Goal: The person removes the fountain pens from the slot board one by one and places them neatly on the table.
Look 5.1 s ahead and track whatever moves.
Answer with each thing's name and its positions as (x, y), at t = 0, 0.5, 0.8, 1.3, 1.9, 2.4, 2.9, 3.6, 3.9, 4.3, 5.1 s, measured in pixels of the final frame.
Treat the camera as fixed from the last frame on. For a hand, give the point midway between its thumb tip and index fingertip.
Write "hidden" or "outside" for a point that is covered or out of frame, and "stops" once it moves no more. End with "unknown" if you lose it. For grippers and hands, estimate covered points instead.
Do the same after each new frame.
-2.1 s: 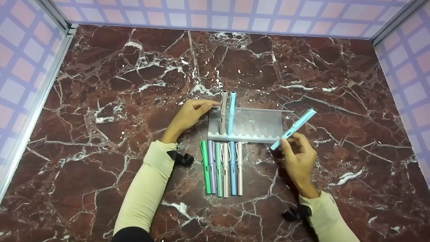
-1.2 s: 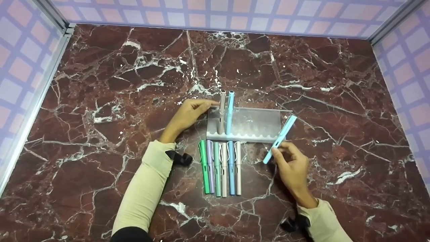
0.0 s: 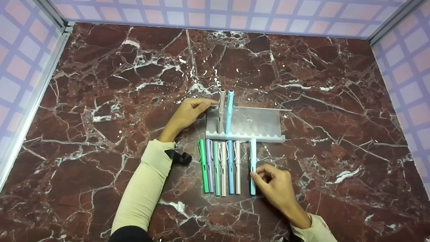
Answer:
pale blue fountain pen: (253, 167) (251, 167) (248, 167) (245, 167) stops
right hand: (250, 171) (248, 172) (246, 171) (244, 171) (242, 167) (242, 166) (248, 146) (235, 118) (227, 122) stops

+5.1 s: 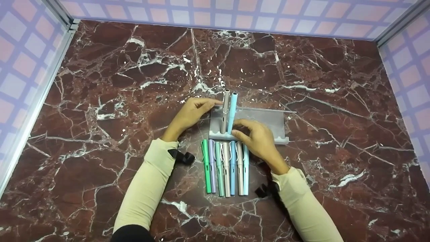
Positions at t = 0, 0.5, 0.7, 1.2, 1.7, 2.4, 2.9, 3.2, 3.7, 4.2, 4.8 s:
sky blue fountain pen: (232, 113) (234, 112) (236, 113) (245, 113) (268, 114) (282, 139) (280, 151) (278, 151) (270, 160) (257, 167) (260, 168)
right hand: (230, 126) (229, 126) (229, 127) (234, 123) (252, 125) (267, 149) (266, 161) (265, 162) (261, 172) (261, 181) (262, 181)

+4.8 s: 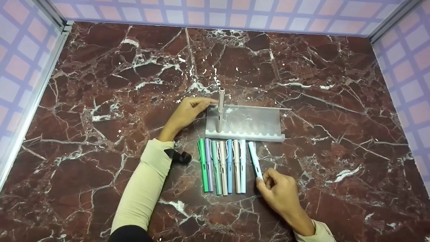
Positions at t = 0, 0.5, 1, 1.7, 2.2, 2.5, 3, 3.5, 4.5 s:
right hand: (259, 178) (253, 177) (253, 175) (249, 170) (257, 142) (256, 124) (239, 112) (221, 120) (219, 119)

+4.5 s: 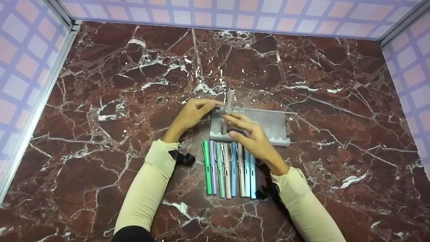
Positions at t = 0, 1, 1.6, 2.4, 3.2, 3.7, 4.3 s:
taupe fountain pen: (228, 112) (265, 121) (276, 139) (277, 154) (268, 167) (264, 172) (261, 170)
right hand: (224, 121) (258, 128) (273, 142) (275, 149) (266, 161) (263, 165) (257, 161)

